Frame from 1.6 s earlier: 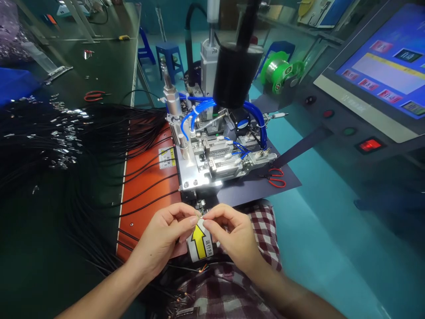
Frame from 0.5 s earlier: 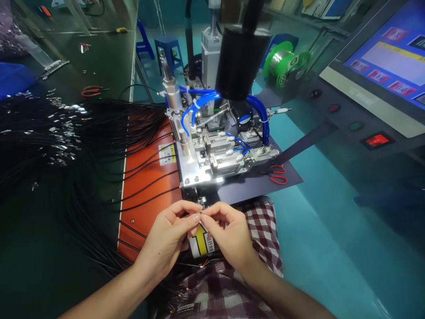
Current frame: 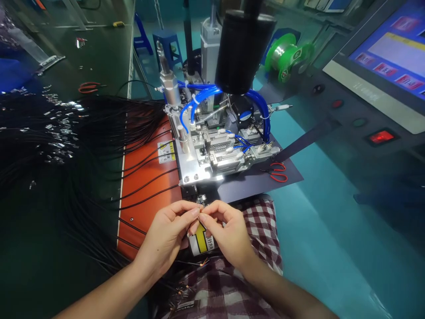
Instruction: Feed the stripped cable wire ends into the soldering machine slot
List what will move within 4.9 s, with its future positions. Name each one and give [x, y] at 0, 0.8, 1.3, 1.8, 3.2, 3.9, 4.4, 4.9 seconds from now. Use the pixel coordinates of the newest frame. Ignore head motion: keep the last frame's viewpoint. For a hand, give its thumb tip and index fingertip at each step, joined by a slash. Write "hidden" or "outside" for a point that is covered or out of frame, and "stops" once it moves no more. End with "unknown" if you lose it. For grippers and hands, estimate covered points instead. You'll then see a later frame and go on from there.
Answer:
left hand: [201, 207]/[200, 212] [202, 211]/[197, 218] [204, 213]/[200, 220] [207, 218]/[202, 223] [203, 213]/[197, 221] [202, 209]/[197, 218] [201, 208]/[197, 215] [200, 209]/[196, 213]
right hand: [200, 214]/[202, 218] [208, 212]/[210, 217] [209, 214]/[209, 220] [209, 212]/[210, 217] [201, 208]/[204, 214] [200, 206]/[204, 213] [205, 205]/[206, 212] [198, 211]/[202, 216]

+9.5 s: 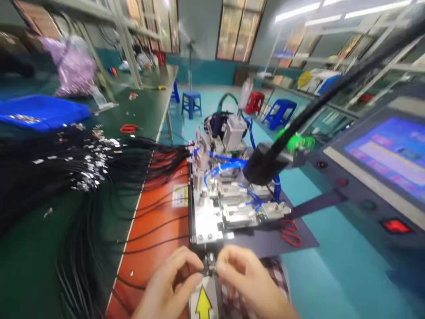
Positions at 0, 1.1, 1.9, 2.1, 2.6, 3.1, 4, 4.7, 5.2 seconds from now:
black cable with stripped wire ends: [205, 270] [215, 261] stops
right hand: [213, 264]/[215, 272] [221, 260]/[224, 268] [220, 260]/[223, 266] [220, 260]/[223, 267] [222, 259]/[223, 268] [222, 258]/[222, 264] [224, 258]/[223, 264] [223, 260]/[221, 265] [224, 259]/[224, 267]

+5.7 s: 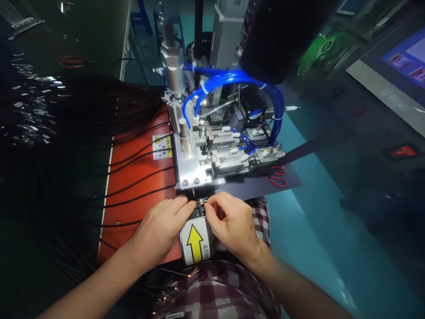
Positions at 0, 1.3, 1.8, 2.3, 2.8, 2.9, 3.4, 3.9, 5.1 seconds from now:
black cable with stripped wire ends: [198, 203] [198, 201] [197, 203] [200, 204] [179, 214] [171, 217] [130, 210] stops
black cable with stripped wire ends: [187, 276] [187, 276] [187, 276] [187, 276] [187, 276] [187, 276] [187, 276] [184, 277] [200, 219]
left hand: [186, 212]/[195, 206] [187, 211]/[197, 209] [181, 217]/[195, 206] [185, 218]/[199, 205] [164, 228]/[177, 211] [159, 239]/[168, 214] [164, 241]/[164, 213] [161, 271]/[173, 268] [200, 225]/[197, 236]
right hand: [211, 205]/[210, 213] [204, 196]/[207, 202] [204, 195]/[207, 203] [207, 192]/[206, 206] [203, 197]/[205, 205] [203, 198]/[205, 206] [225, 201]/[220, 209] [236, 205]/[234, 215] [215, 214]/[213, 222]

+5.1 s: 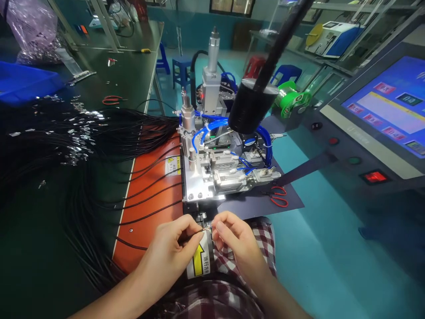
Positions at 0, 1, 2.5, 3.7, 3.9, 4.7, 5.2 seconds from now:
left hand: [203, 233]/[201, 243] [204, 233]/[199, 244] [206, 230]/[198, 238] [205, 232]/[203, 235] [207, 231]/[202, 236] [205, 233]/[205, 234] [205, 234]/[206, 234]
right hand: [215, 222]/[214, 230] [209, 226]/[214, 230] [209, 229]/[209, 233] [207, 233]/[209, 242] [209, 232]/[209, 239] [205, 236]/[204, 243] [206, 236]/[205, 243]

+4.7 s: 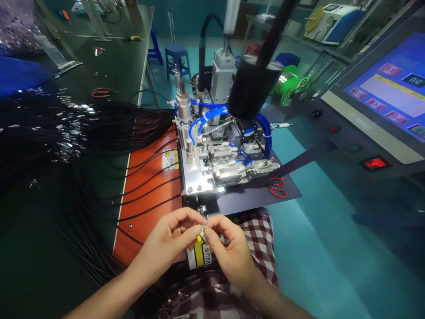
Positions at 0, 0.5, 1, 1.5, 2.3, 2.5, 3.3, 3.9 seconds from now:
black cable with stripped wire ends: [203, 227] [202, 227] [201, 233] [202, 236] [203, 231] [203, 230] [204, 232] [203, 239]
left hand: [205, 225]/[205, 226] [205, 226]/[206, 226] [203, 232]/[199, 241] [206, 236]/[198, 242] [206, 228]/[205, 233] [206, 226]/[204, 232] [204, 231]/[205, 236] [209, 237]/[200, 241]
right hand: [206, 228]/[205, 235] [206, 228]/[205, 234] [202, 234]/[205, 245] [200, 237]/[202, 246] [210, 223]/[211, 229] [205, 224]/[209, 234] [213, 227]/[212, 234] [206, 225]/[203, 233]

